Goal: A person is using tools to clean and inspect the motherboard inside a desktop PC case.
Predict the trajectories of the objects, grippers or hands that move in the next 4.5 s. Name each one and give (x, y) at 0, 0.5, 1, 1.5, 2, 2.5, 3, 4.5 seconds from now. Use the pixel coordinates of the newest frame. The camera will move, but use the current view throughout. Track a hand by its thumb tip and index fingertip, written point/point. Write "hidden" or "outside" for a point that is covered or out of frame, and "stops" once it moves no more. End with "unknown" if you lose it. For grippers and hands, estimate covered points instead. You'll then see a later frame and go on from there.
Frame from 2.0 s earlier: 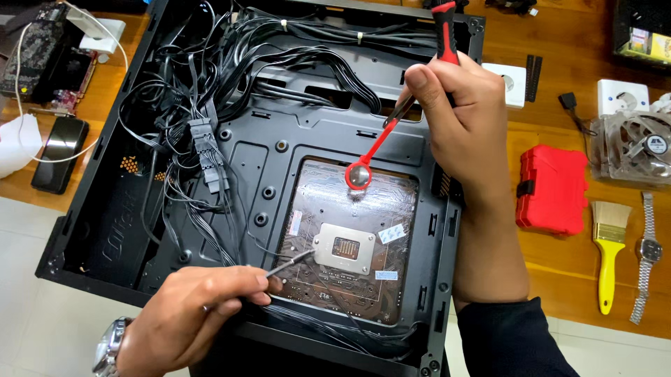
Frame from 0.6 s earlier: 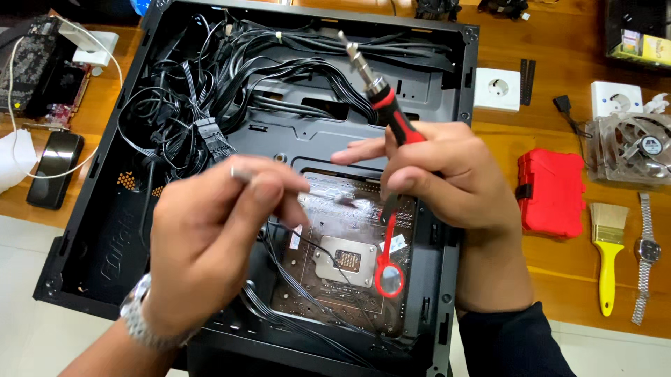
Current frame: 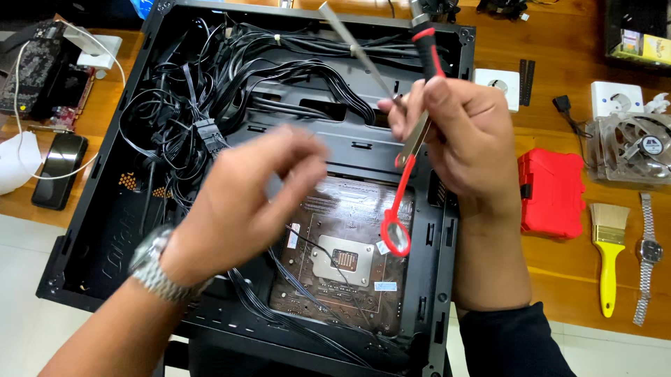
red magnifier tweezers: (406, 174) (401, 170) (401, 170) (399, 169) (400, 170) (399, 168) (400, 166) (402, 160)
loose bunch of black cables: (194, 168) (208, 215) (201, 221) (202, 221) (204, 211) (207, 200) (199, 218) (214, 198)
left hand: (320, 167)/(326, 162) (275, 329)/(273, 313) (265, 324)/(259, 329) (266, 339)/(268, 334) (262, 308)/(285, 293) (201, 266)/(248, 252) (183, 283)/(224, 274) (222, 146)/(221, 91)

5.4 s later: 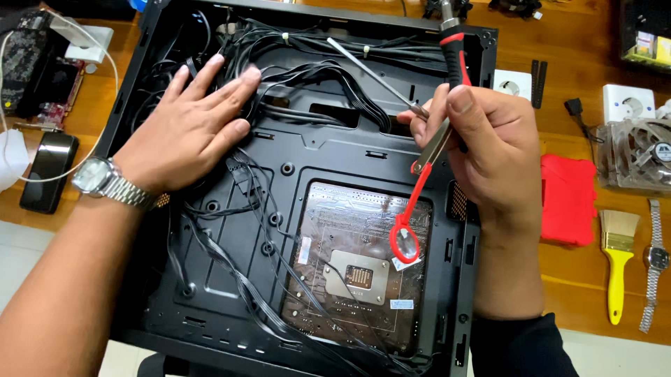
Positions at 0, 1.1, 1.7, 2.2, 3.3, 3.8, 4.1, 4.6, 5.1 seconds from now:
red and black screwdriver: (456, 61) (467, 84) (464, 77) (460, 68) (454, 69) (453, 66) (454, 66) stops
thin metal extension rod: (376, 76) (395, 95) (389, 88) (376, 79) stops
loose bunch of black cables: (215, 210) (228, 217) (225, 215) (217, 215) (214, 216) (211, 201) (215, 208) (215, 216) (215, 217)
left hand: (246, 124)/(258, 71) (364, 371)/(361, 358) outside (300, 313)/(323, 291) (279, 284)/(291, 277) (258, 254)/(284, 242) (266, 268)/(297, 259) (278, 301)/(306, 291) (304, 297)/(315, 274)
right hand: (457, 91)/(424, 137) (461, 98)/(419, 137) (460, 95)/(421, 134) (456, 92)/(422, 137) (457, 92)/(423, 136) (457, 90)/(421, 134) (457, 91)/(421, 136) (455, 91)/(420, 138) (443, 95)/(414, 137)

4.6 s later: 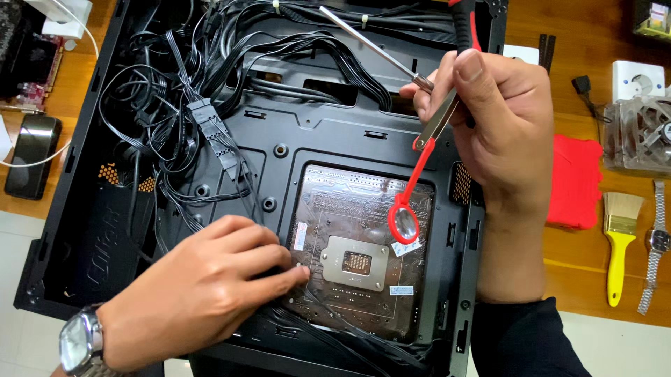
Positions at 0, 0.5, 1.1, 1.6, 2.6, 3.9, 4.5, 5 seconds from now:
red magnifier tweezers: (421, 162) (412, 159) (399, 184) (345, 176) (332, 172) (318, 171) (309, 169) (300, 168)
red and black screwdriver: (465, 27) (471, 28) (453, 42) (467, 36) (462, 32) (458, 34) stops
thin metal extension rod: (374, 47) (378, 45) (375, 72) (376, 76) (369, 81) (367, 83) stops
loose bunch of black cables: (207, 198) (205, 199) (149, 111) stops
left hand: (275, 286)/(304, 275) (302, 282)/(314, 258) (418, 156)/(403, 140) (341, 158)/(335, 148) (317, 161)/(305, 153) (302, 153)/(295, 148) (292, 147)/(286, 146) (285, 146)/(276, 144)
right hand: (467, 54)/(425, 110) (452, 59)/(418, 110) (421, 91)/(410, 127) (437, 78)/(412, 127) (440, 73)/(420, 130) (437, 74)/(419, 129) (433, 76)/(417, 131) (433, 78)/(416, 129)

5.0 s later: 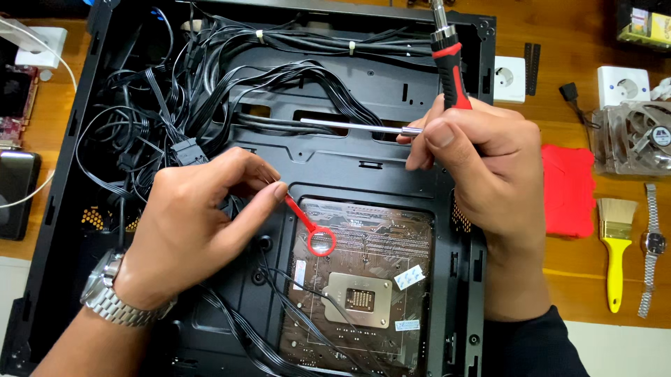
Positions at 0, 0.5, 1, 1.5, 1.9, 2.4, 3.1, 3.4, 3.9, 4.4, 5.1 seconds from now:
red magnifier tweezers: (297, 209) (287, 206) (283, 205) (285, 204) (287, 205) (286, 210) stops
left hand: (280, 189)/(270, 186) (269, 182)/(261, 182) (264, 183)/(257, 179) (266, 180)/(258, 176) (269, 181)/(261, 178) (269, 186)/(261, 185) (267, 189)/(259, 188) (267, 192)/(258, 190) (270, 190)/(258, 188) stops

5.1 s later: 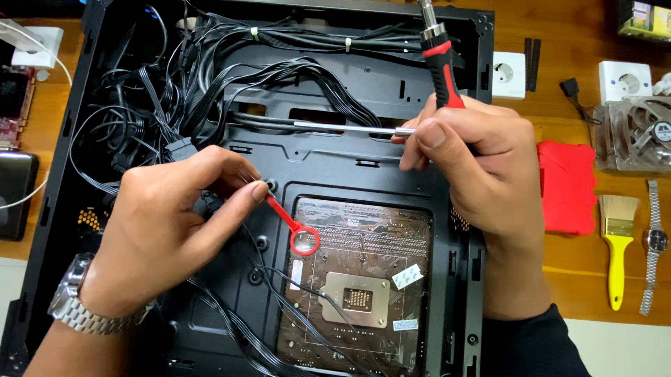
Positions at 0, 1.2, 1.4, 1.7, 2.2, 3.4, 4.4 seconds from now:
red magnifier tweezers: (280, 210) (297, 212) (299, 212) (306, 213) (313, 215) (337, 214) (353, 217)
left hand: (259, 189)/(251, 185) (276, 188)/(271, 185) (279, 190)/(273, 185) (285, 191)/(278, 186) (292, 191)/(288, 189) (318, 192)/(312, 188) (332, 195)/(326, 196)

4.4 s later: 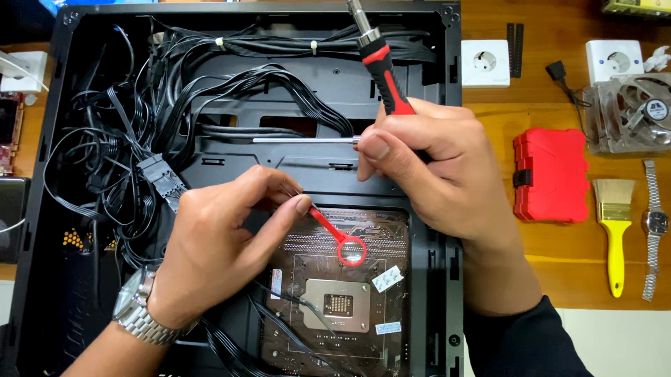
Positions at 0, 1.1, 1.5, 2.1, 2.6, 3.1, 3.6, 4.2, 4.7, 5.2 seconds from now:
red magnifier tweezers: (325, 223) (347, 230) (353, 233) (362, 236) (363, 231) (364, 234) (365, 239) (365, 236) (363, 232) (361, 229)
left hand: (301, 202)/(297, 203) (322, 216)/(312, 211) (329, 223)/(317, 220) (337, 232)/(321, 227) (334, 227)/(324, 223) (338, 232)/(326, 229) (340, 235)/(332, 224) (337, 233)/(328, 224) (334, 229)/(324, 221) (328, 222)/(323, 216)

